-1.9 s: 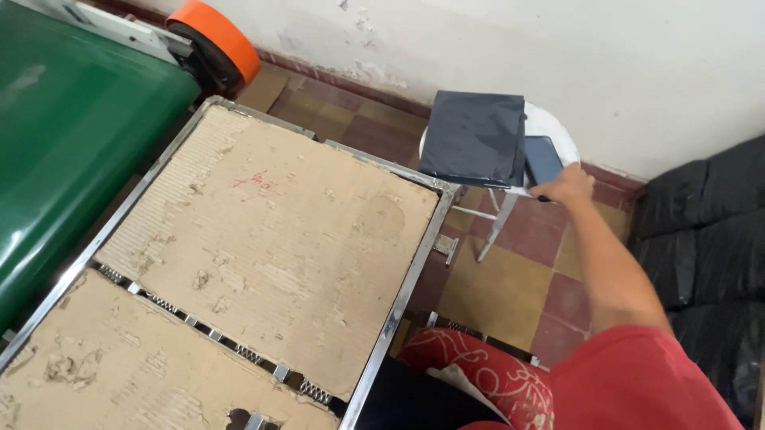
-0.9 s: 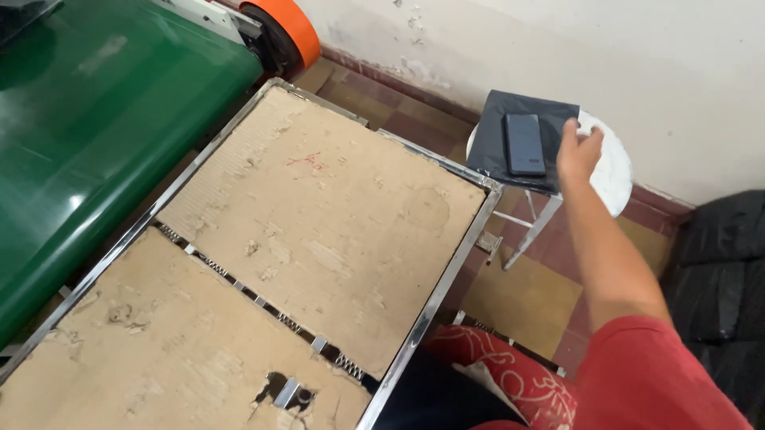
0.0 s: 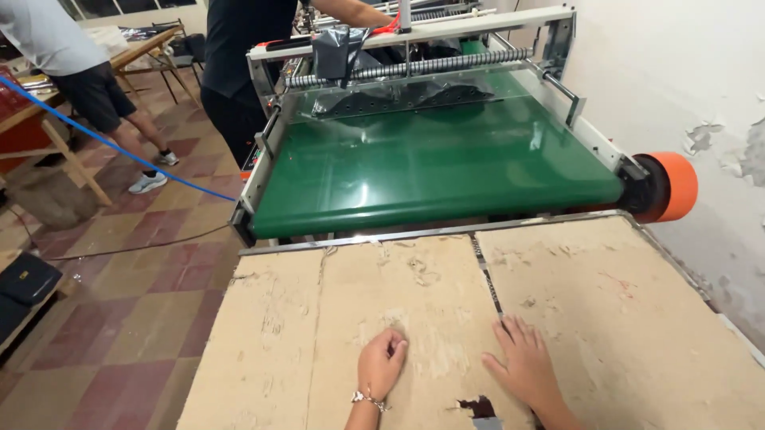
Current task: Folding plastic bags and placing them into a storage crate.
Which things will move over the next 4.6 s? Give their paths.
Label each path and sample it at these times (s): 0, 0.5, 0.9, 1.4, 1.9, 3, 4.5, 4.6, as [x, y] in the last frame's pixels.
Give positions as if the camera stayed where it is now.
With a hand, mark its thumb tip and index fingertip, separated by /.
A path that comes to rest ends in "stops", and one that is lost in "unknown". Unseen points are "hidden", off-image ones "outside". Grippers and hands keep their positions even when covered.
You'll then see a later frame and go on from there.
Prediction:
stack of black plastic bags: [445, 93] [445, 93] [445, 93] [445, 93] [445, 93] [445, 93] [554, 313] [552, 323]
stack of black plastic bags: [355, 103] [355, 103] [355, 103] [355, 103] [355, 103] [355, 103] [337, 325] [336, 336]
left hand: [403, 342]/[401, 348] [401, 344]/[398, 351] [402, 343]/[398, 350] [402, 344]/[400, 352] [401, 344]/[400, 352] [366, 238]/[372, 248] outside unknown
right hand: [483, 353]/[494, 321] [486, 353]/[495, 325] [487, 351]/[496, 325] [487, 354]/[496, 326] [487, 354]/[497, 326] [525, 235]/[512, 246] outside outside

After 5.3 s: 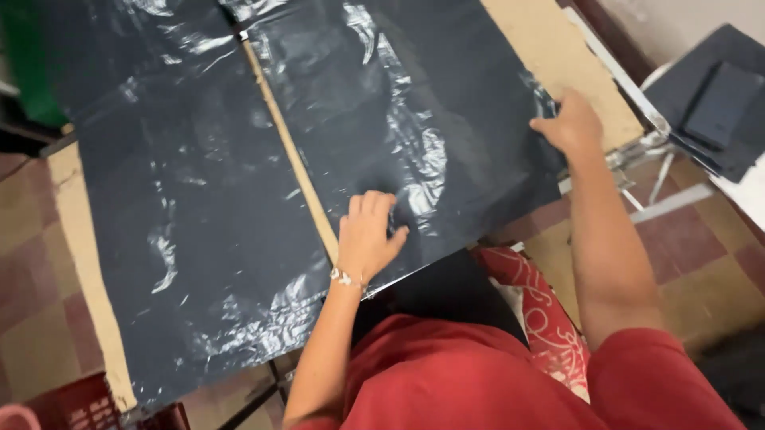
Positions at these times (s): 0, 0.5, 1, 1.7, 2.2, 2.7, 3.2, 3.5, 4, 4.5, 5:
stack of black plastic bags: [400, 102] [401, 93] [392, 100] [387, 83] [396, 92] [431, 120] [421, 125] [410, 124] [402, 113] [398, 99] [398, 98]
left hand: [400, 233]/[388, 206] [391, 229]/[393, 232] [413, 282]/[403, 256] [422, 217]/[426, 213] [480, 246]/[449, 208] [384, 227]/[379, 220] [434, 282]/[423, 250] [430, 298]/[428, 280] [389, 293]/[374, 287] [380, 268]/[377, 269] [372, 295]/[369, 292]
right hand: [530, 122]/[558, 104] [543, 125]/[556, 139] [545, 163]/[567, 168] [544, 106]/[563, 81] [519, 116]/[536, 113] [559, 78]/[549, 94] [561, 180]/[574, 163] [574, 202]/[591, 181] [557, 164]/[570, 157] [546, 163]/[553, 146] [546, 149]/[562, 134]

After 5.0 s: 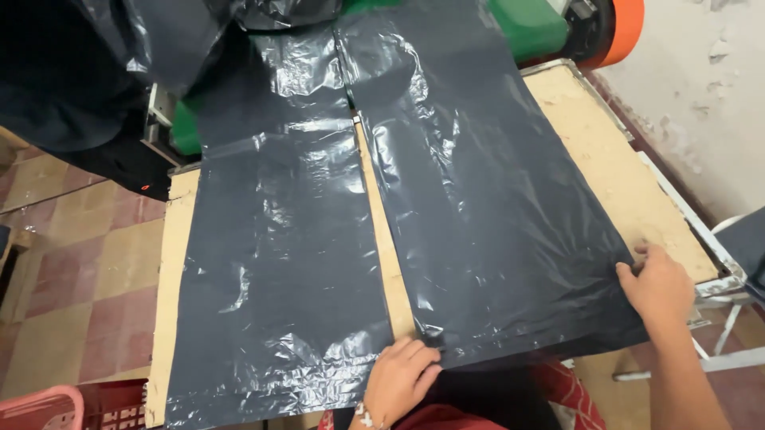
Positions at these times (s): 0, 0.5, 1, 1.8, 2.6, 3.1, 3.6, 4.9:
stack of black plastic bags: [484, 191] [487, 194] [508, 223] [508, 223] [508, 223] [508, 223] [504, 196] outside
stack of black plastic bags: [281, 239] [281, 239] [288, 240] [287, 273] [283, 230] stops
left hand: [438, 366]/[435, 362] [291, 367]/[292, 360] [212, 367]/[185, 372] [179, 374]/[170, 375] [292, 344]/[282, 341] [424, 348]/[417, 336] [425, 251]/[414, 242] [284, 342]/[284, 341]
right hand: [622, 267]/[639, 256] [593, 277]/[604, 267] [453, 348]/[452, 334] [368, 360]/[358, 343] outside [599, 329]/[589, 323] [531, 323]/[534, 301] unknown

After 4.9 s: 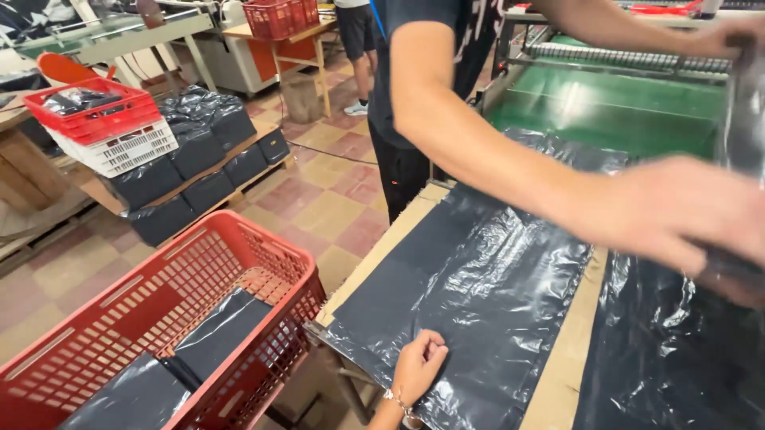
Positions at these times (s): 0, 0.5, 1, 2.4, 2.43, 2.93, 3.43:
stack of black plastic bags: [675, 340] [675, 340] [675, 340] outside outside outside outside
left hand: [443, 349]/[442, 349] [446, 354]/[444, 358] [441, 360]/[441, 360] outside outside outside outside/[610, 429]

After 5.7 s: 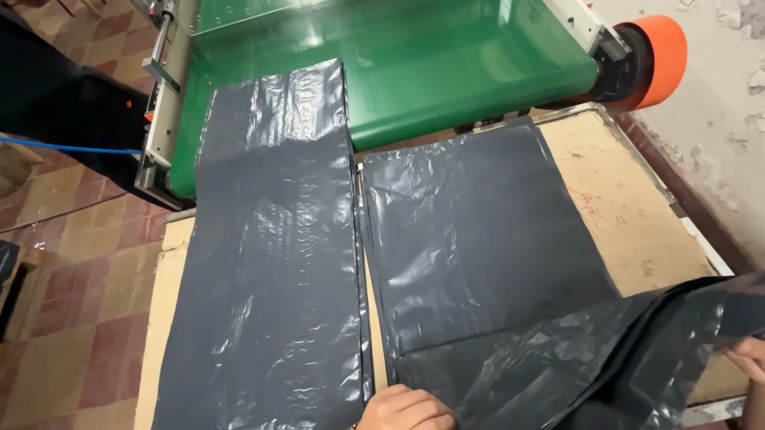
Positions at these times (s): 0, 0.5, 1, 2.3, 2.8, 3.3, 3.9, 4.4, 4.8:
stack of black plastic bags: [502, 287] [502, 291] [505, 288] [470, 248] [497, 307] [500, 311] [497, 314] [489, 307] [497, 308]
left hand: [443, 409]/[450, 424] [447, 401]/[449, 411] [445, 389]/[444, 390] [508, 274]/[499, 241] [343, 253]/[375, 246] [400, 380]/[378, 320] [399, 418]/[404, 398] [468, 389]/[458, 354] [467, 392]/[456, 355]

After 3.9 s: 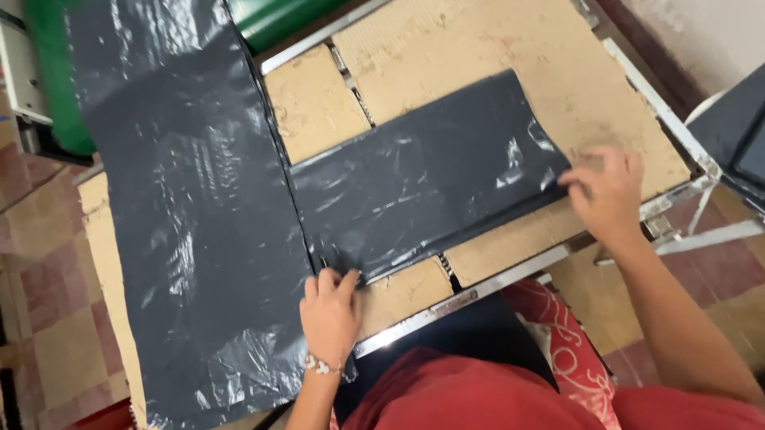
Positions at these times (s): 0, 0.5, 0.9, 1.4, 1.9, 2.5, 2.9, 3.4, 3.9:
stack of black plastic bags: [424, 179] [416, 175] [424, 174] [419, 180] [424, 177] [443, 177] [474, 194] [505, 164] [485, 163]
left hand: [353, 294]/[356, 277] [412, 254]/[397, 227] [411, 257]/[396, 228] [380, 256]/[383, 232] [395, 262]/[387, 240] [375, 283]/[376, 274] [446, 214]/[442, 210] [433, 160]/[421, 165] [382, 244]/[351, 211]
right hand: [573, 180]/[566, 181] [501, 150]/[503, 158] [518, 103]/[519, 103] [498, 83]/[503, 68] [504, 147]/[487, 137] [414, 290]/[405, 213] [464, 295]/[445, 255] [553, 191]/[521, 205] [506, 241]/[507, 218]

